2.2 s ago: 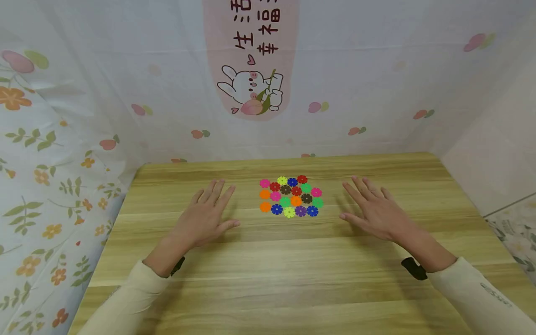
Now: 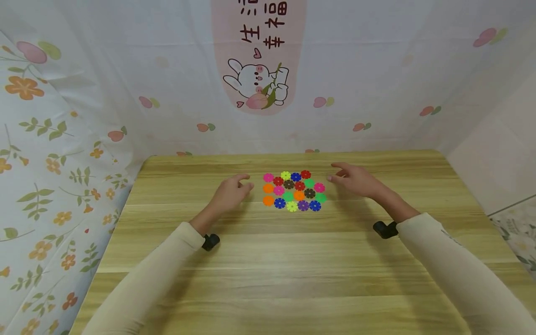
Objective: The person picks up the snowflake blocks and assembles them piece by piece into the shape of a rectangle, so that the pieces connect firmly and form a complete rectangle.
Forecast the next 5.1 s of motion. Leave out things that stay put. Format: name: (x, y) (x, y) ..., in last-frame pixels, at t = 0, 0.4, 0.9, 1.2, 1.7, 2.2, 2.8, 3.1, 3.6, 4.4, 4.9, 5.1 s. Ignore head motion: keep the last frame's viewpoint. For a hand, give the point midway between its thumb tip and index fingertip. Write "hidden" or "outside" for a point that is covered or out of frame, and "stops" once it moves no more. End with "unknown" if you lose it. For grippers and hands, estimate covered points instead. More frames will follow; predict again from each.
orange snowflake block: (269, 201) (269, 201) (269, 201) (269, 201) (269, 201) (270, 200) (268, 201) (266, 200) (266, 196) (266, 186) stops
pink snowflake block: (320, 188) (320, 188) (320, 188) (320, 188) (320, 188) (320, 188) (321, 187) (324, 187) (326, 188) (323, 184) (314, 182) (310, 182)
left hand: (254, 180) (259, 185) (264, 191) (268, 196) (269, 199) (272, 201) (270, 203) (270, 205) (270, 201) (269, 188) (272, 189) (274, 189)
right hand: (333, 171) (331, 176) (327, 180) (324, 183) (322, 185) (322, 185) (325, 187) (326, 190) (329, 192) (327, 187) (316, 185) (313, 186)

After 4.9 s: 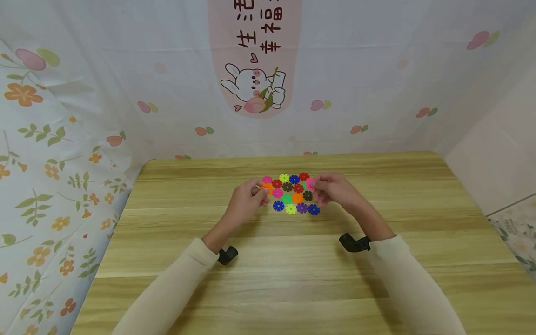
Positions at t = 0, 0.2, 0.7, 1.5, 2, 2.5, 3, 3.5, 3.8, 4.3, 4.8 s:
orange snowflake block: (266, 187) (268, 187) (275, 188) (281, 191) (281, 193) (283, 193) (278, 192) (269, 192) (264, 195) (259, 198) (259, 197)
pink snowflake block: (312, 184) (308, 184) (298, 186) (291, 189) (290, 190) (288, 190) (286, 190) (278, 192) (273, 194) (268, 196) (268, 196)
left hand: (271, 191) (272, 191) (281, 193) (284, 197) (284, 199) (284, 199) (280, 197) (271, 199) (266, 201) (262, 203) (262, 202)
right hand: (314, 187) (311, 188) (302, 189) (294, 193) (293, 193) (292, 195) (293, 191) (308, 188) (315, 189) (321, 193) (322, 199)

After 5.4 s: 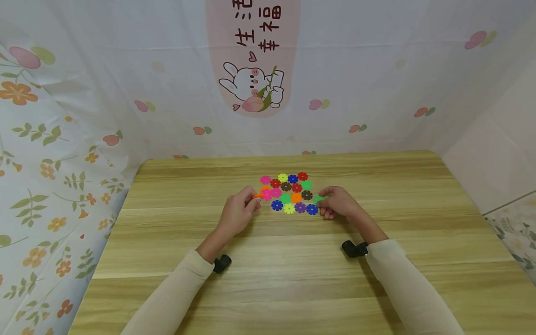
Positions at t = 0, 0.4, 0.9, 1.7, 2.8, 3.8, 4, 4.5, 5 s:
orange snowflake block: (258, 196) (259, 195) (259, 196) (263, 197) (272, 197) stops
pink snowflake block: (267, 195) (268, 194) (268, 197) (269, 198) (280, 196) stops
green snowflake block: (318, 198) (320, 198) (319, 198) (311, 189) (294, 194) (291, 196) stops
left hand: (262, 201) (262, 200) (263, 201) (266, 200) (275, 201) stops
right hand: (321, 201) (322, 204) (323, 201) (316, 192) (298, 197) (294, 197) stops

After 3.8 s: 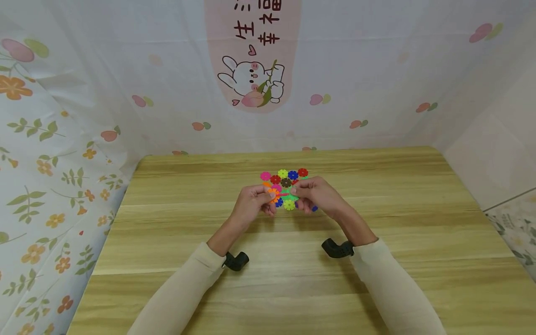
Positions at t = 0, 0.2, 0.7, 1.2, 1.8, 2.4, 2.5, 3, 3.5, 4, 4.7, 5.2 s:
orange snowflake block: (275, 195) (275, 196) (274, 196) (275, 196) (274, 196) (269, 202) (267, 202) (257, 202) (253, 205) stops
pink snowflake block: (284, 195) (284, 196) (283, 195) (284, 196) (283, 194) (278, 198) (276, 198) (264, 198) (259, 201) (261, 203) stops
green snowflake block: (291, 193) (291, 194) (289, 193) (290, 194) (289, 192) (285, 192) (283, 192) (272, 192) (267, 196) (269, 197) stops
left hand: (277, 199) (277, 200) (276, 200) (277, 200) (277, 199) (282, 196) (281, 195) (269, 194) (264, 197) (266, 199) stops
right hand: (294, 194) (294, 195) (293, 195) (293, 195) (292, 194) (289, 196) (290, 194) (306, 191) (314, 197) (313, 202) (315, 206) (317, 208)

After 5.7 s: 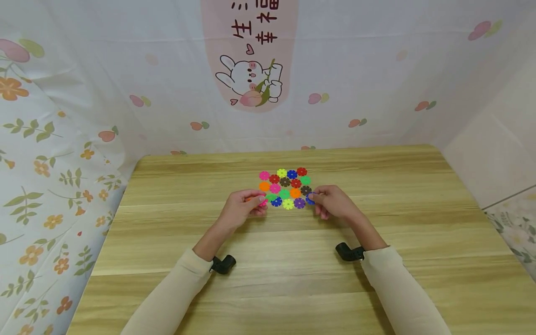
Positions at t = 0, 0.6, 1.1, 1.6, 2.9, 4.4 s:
blue snowflake block: (311, 198) (304, 195) (297, 196) (293, 194) (288, 193) (285, 191)
left hand: (268, 197) (271, 198) (274, 197) (277, 196) (278, 194) (280, 191)
right hand: (314, 200) (307, 197) (301, 197) (298, 196) (291, 194) (291, 191)

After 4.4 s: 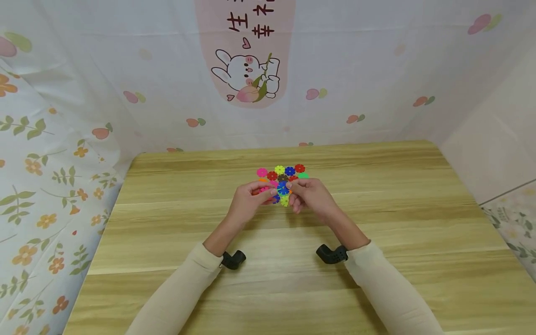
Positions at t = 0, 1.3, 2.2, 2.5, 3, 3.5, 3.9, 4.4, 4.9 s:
pink snowflake block: (263, 191) (247, 198) (247, 199) (248, 199) (247, 200) (246, 197) (247, 194) (248, 193) (251, 192)
green snowflake block: (276, 191) (259, 198) (260, 201) (260, 201) (260, 202) (258, 199) (258, 195) (260, 193) (264, 190)
blue snowflake block: (283, 188) (267, 196) (267, 198) (267, 198) (267, 199) (266, 196) (265, 191) (265, 188) (269, 186)
left hand: (278, 189) (262, 198) (263, 201) (263, 202) (263, 202) (261, 199) (260, 195) stops
right hand: (289, 188) (307, 163) (303, 165) (303, 166) (305, 170) (307, 170) (308, 171) (302, 172) (297, 177)

